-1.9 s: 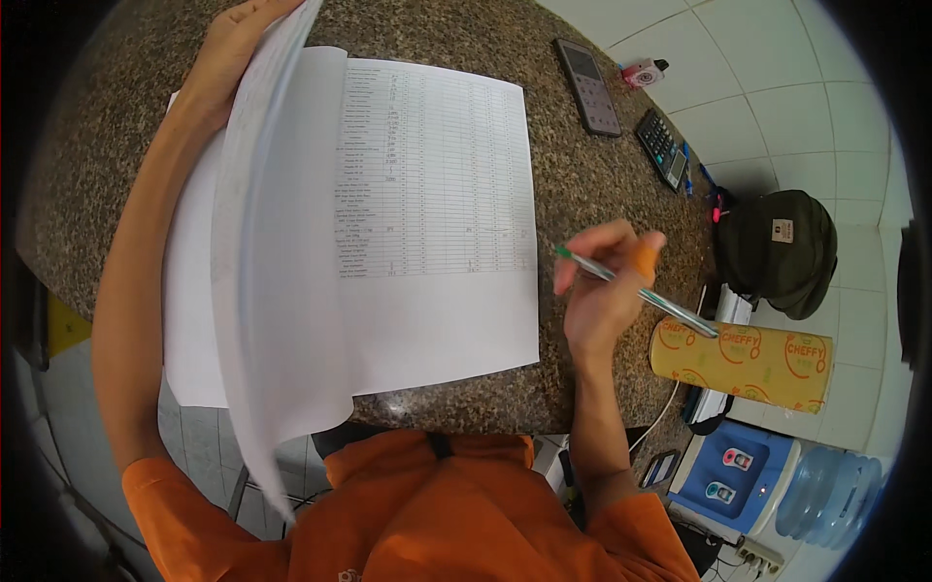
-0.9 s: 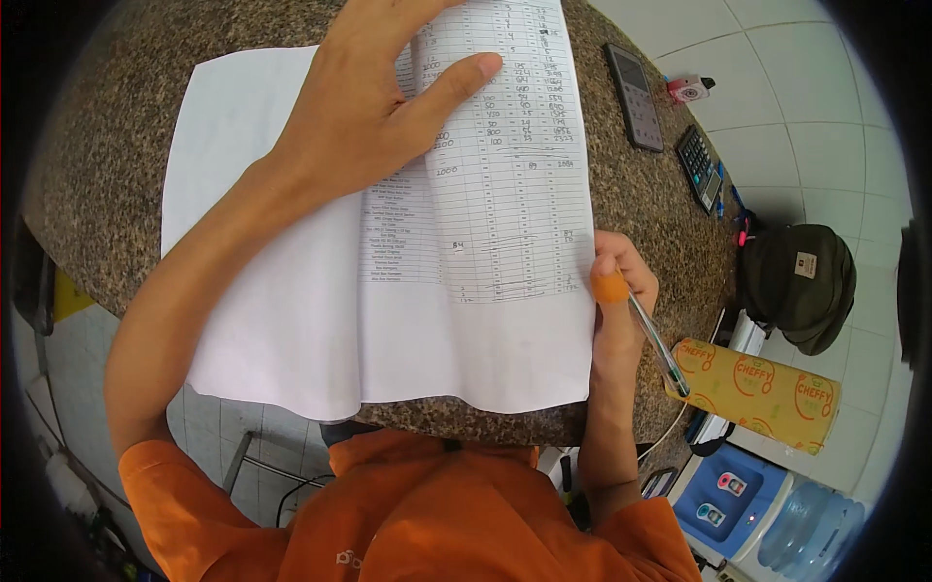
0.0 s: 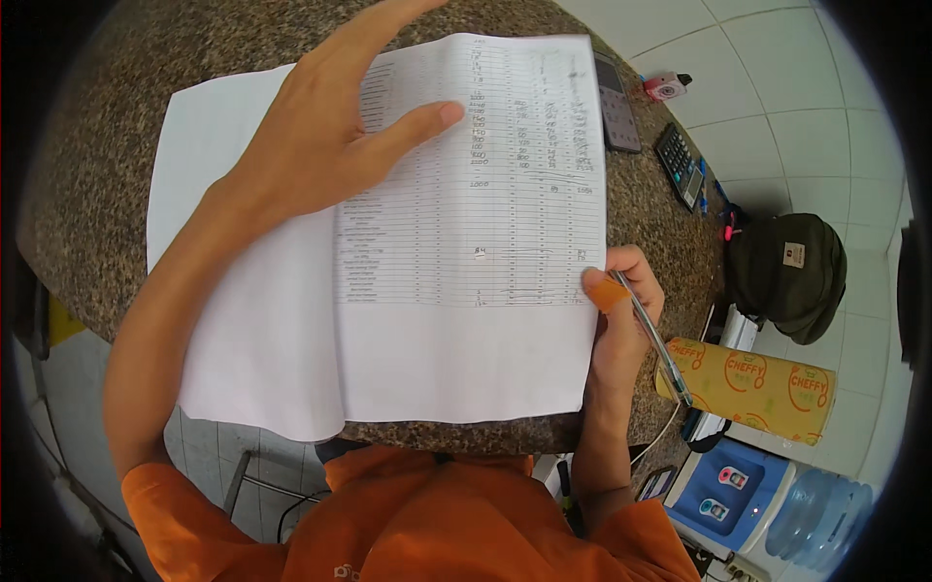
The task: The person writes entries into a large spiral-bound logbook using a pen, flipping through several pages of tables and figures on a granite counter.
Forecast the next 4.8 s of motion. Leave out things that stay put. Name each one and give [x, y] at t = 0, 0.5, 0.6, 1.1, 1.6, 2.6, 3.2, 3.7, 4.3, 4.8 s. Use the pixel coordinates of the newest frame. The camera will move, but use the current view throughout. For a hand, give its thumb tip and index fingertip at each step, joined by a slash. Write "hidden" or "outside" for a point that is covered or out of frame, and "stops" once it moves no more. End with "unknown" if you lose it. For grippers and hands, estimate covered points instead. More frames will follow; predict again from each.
clear pen with green tip: [651, 333] [648, 339] [646, 337] [645, 334] [619, 363] [461, 468] [487, 446] [587, 110] [582, 101] [580, 101]
left hand: [446, 102]/[456, 9] [430, 129]/[444, 36] [427, 129]/[442, 34] [422, 130]/[436, 38] [421, 69]/[414, 19] [264, 0]/[284, 28] [257, 2]/[277, 23] outside/[311, 16] outside/[327, 13] outside/[323, 15]
right hand: [588, 270]/[593, 267] [580, 272]/[588, 273] [581, 272]/[587, 273] [584, 271]/[589, 270] [551, 325]/[563, 285] [402, 529]/[372, 454] [430, 515]/[389, 424] [514, 84]/[511, 85] [509, 82]/[516, 86] [506, 81]/[514, 85]

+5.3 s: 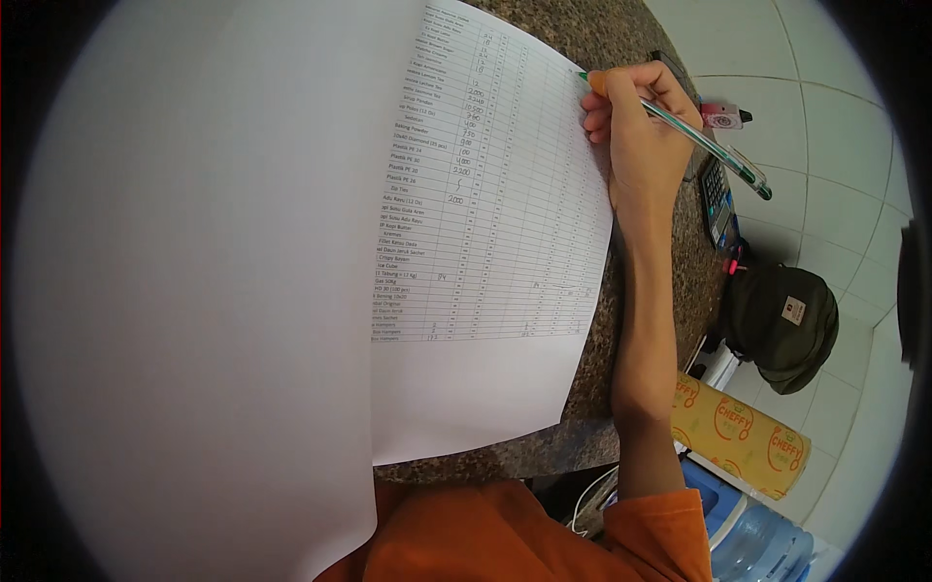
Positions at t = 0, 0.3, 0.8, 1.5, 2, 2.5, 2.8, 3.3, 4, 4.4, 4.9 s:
white logbook with printed tables: [376, 240] [374, 243] [345, 214] [336, 256] [355, 237] [354, 211] [363, 208] [363, 292] [345, 135] stops
clear pen with green tip: [679, 127] [677, 127] [811, 512] [658, 490] [703, 386] [699, 319] [693, 181] [703, 146] [662, 173] [659, 172] [667, 173]

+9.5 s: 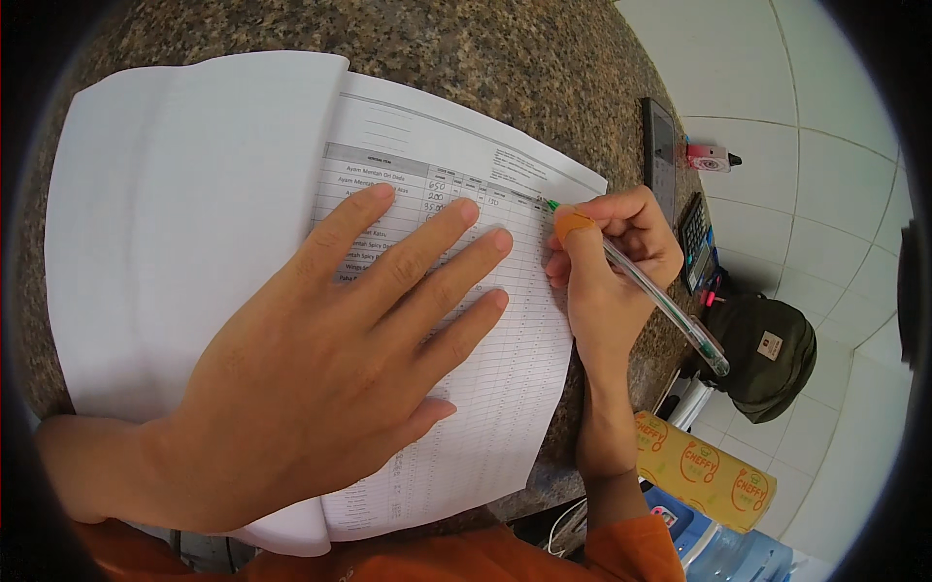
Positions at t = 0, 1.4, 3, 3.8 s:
white logbook with printed tables: [299, 244] [298, 290] [318, 285] [314, 290]
clear pen with green tip: [636, 278] [704, 235] [653, 211] [664, 208]
right hand: [562, 210]/[581, 217] [692, 159]/[678, 144] [575, 150]/[576, 160] [637, 142]/[624, 140]

